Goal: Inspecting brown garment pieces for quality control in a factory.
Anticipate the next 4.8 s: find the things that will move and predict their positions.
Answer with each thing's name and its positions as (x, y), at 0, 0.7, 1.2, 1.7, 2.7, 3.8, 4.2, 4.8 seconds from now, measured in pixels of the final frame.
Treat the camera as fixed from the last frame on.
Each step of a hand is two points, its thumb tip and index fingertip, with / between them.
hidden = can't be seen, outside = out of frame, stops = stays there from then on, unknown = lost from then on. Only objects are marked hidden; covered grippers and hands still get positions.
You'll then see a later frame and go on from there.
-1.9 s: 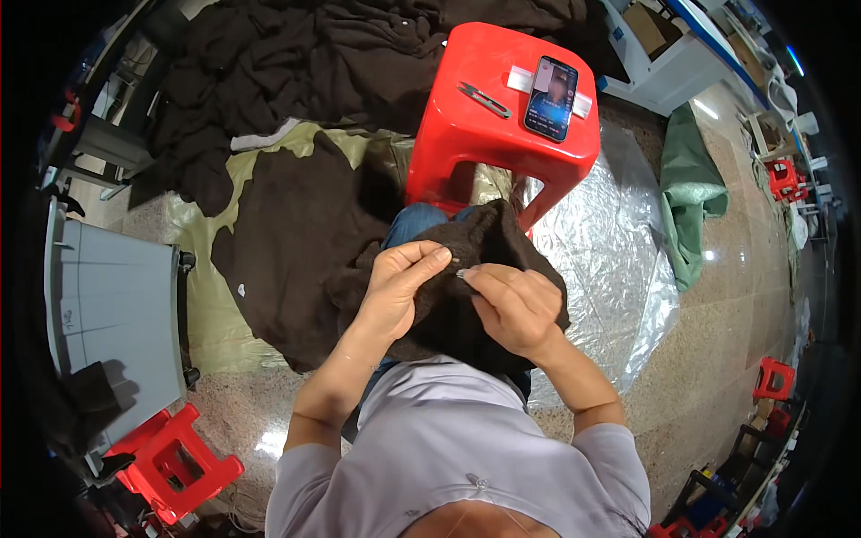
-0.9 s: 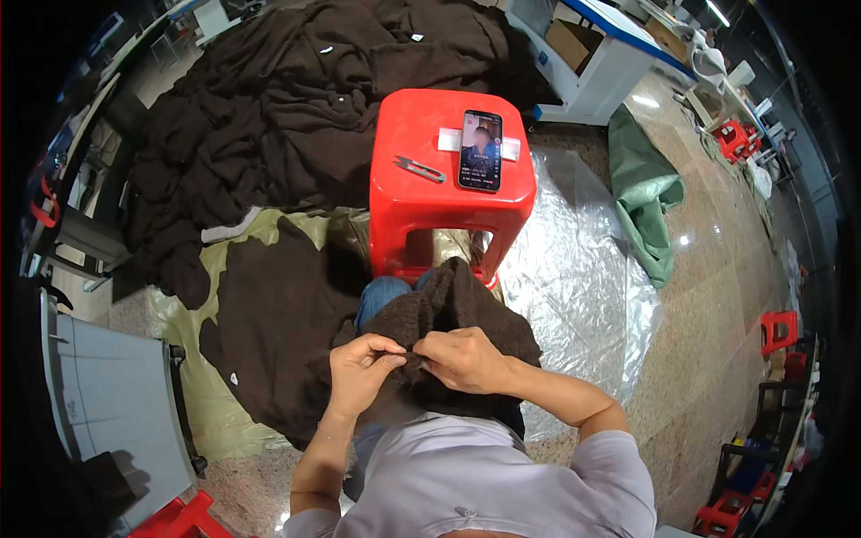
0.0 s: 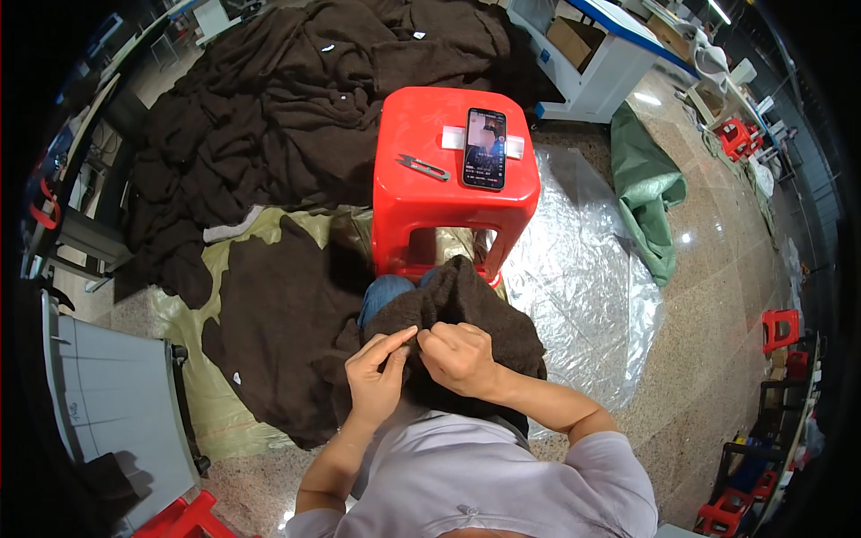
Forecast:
dark brown knit garment: (451, 343) (453, 344) (452, 341) (439, 345) (431, 350) (445, 349) (444, 348) (318, 111)
left hand: (407, 346)/(408, 332) (406, 355)/(399, 350) (407, 354)/(410, 343) (366, 347)/(364, 340) (404, 328)/(405, 318) (385, 344)/(386, 326) (354, 396)/(364, 386) (235, 380)/(230, 366)
right hand: (425, 346)/(426, 342) (423, 348)/(427, 334) (414, 354)/(424, 352) (472, 338)/(468, 325) (431, 337)/(422, 330) (449, 336)/(445, 323) (421, 401)/(403, 339) outside

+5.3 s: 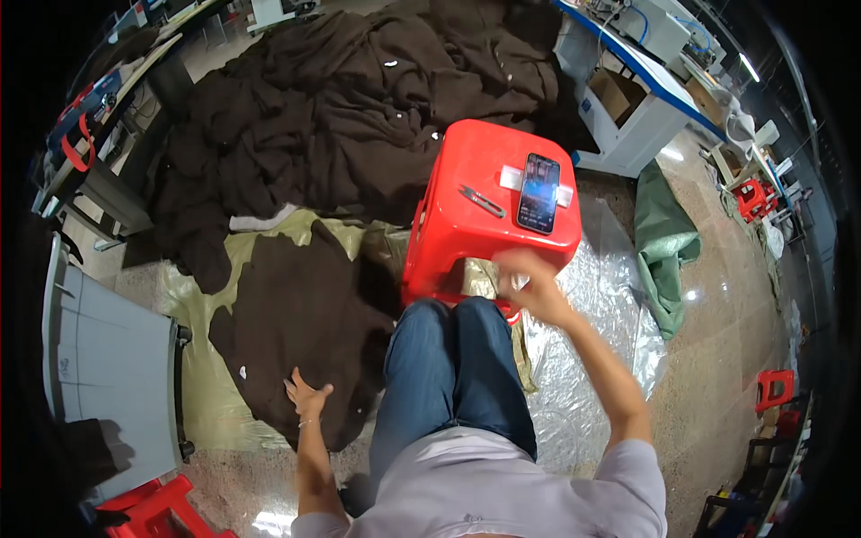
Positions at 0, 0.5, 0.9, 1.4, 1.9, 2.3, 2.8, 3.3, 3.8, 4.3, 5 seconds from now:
dark brown knit garment: (299, 334) (312, 338) (417, 383) (439, 377) (439, 376) (428, 380) (350, 407) (510, 416) (483, 408) (459, 388) (471, 369)
left hand: (328, 389)/(295, 370) (323, 382)/(318, 381) (389, 395)/(384, 368) (370, 387)/(367, 370) (359, 379)/(356, 368) (353, 384)/(347, 376) (146, 476)/(106, 466) (432, 387)/(464, 365) (433, 402)/(436, 382) (404, 397)/(394, 385) (440, 392)/(446, 377)
right hand: (507, 281)/(506, 259) (455, 398)/(448, 383) (395, 387)/(390, 368) (449, 345)/(450, 322) (433, 372)/(431, 353) (377, 399)/(381, 376) (339, 444)/(335, 424) (756, 362)/(756, 357) (729, 331)/(737, 329) (672, 328)/(676, 321) (465, 414)/(461, 401)

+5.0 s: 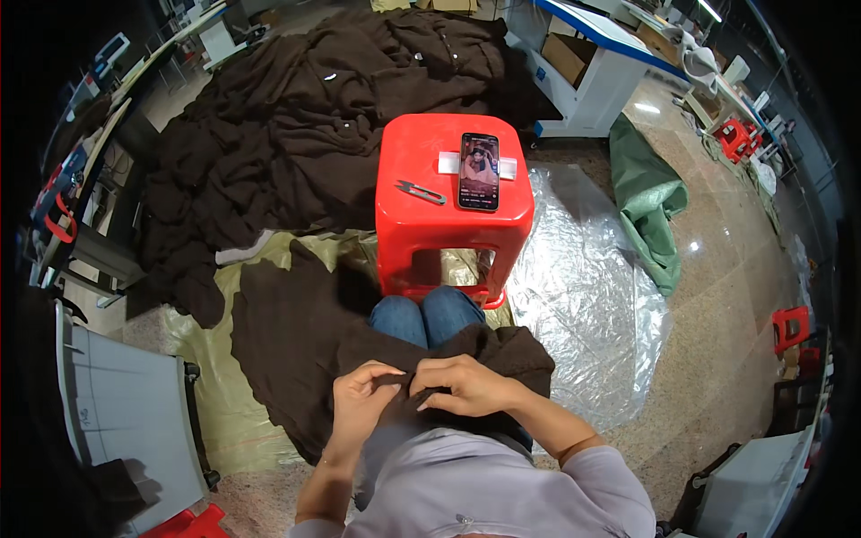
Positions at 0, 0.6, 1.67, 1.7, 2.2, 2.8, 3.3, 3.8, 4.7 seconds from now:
dark brown knit garment: (377, 360) (377, 359) (373, 360) (373, 360) (374, 358) (374, 357) (325, 351) (390, 355) (389, 354)
left hand: (402, 386)/(404, 371) (382, 350)/(380, 343) (398, 385)/(402, 378) (398, 384)/(402, 377) (405, 381)/(406, 354) (383, 368)/(383, 373) (455, 378)/(436, 374) (438, 353)/(436, 342) (414, 351)/(415, 342)
right hand: (425, 405)/(418, 393) (416, 386)/(403, 371) (414, 397)/(418, 385) (414, 396)/(419, 386) (420, 373)/(421, 361) (406, 378)/(409, 371) (448, 388)/(454, 377) (453, 354)/(459, 345) (436, 348)/(442, 347)

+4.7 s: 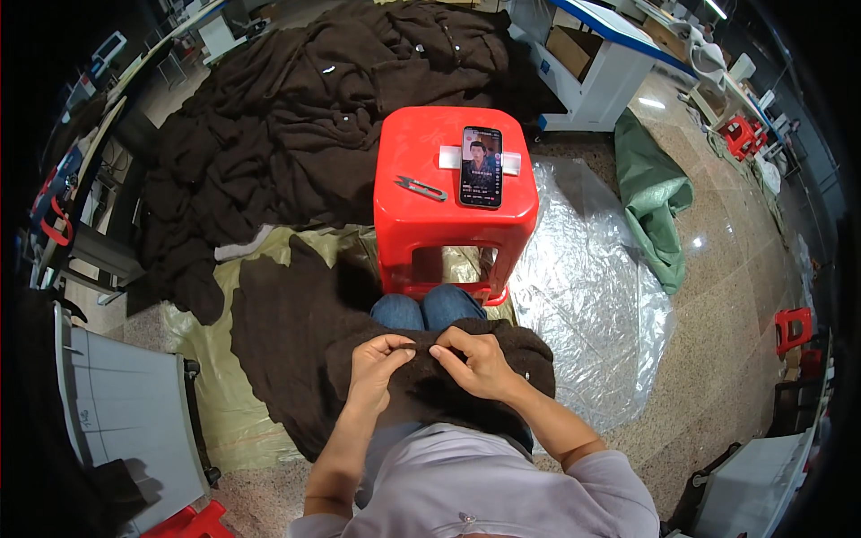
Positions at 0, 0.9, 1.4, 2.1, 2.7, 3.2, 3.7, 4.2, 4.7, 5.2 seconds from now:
dark brown knit garment: (387, 356) (384, 361) (383, 372) (361, 371) (378, 358) (379, 356) (357, 363) stops
left hand: (413, 354)/(414, 344) (409, 346)/(413, 337) (384, 328)/(394, 331) (421, 339)/(425, 336) (418, 368)/(418, 359) (415, 368)/(415, 362) (410, 358)/(411, 356) (408, 356)/(404, 345) (409, 364)/(412, 366) (405, 354)/(406, 349)
right hand: (436, 351)/(442, 350) (433, 361)/(437, 348) (525, 320)/(519, 307) (444, 355)/(437, 348) (444, 373)/(431, 360) (449, 373)/(436, 358) (433, 374)/(446, 370) (435, 369)/(429, 352) (427, 377)/(438, 371) (437, 370)/(429, 352)

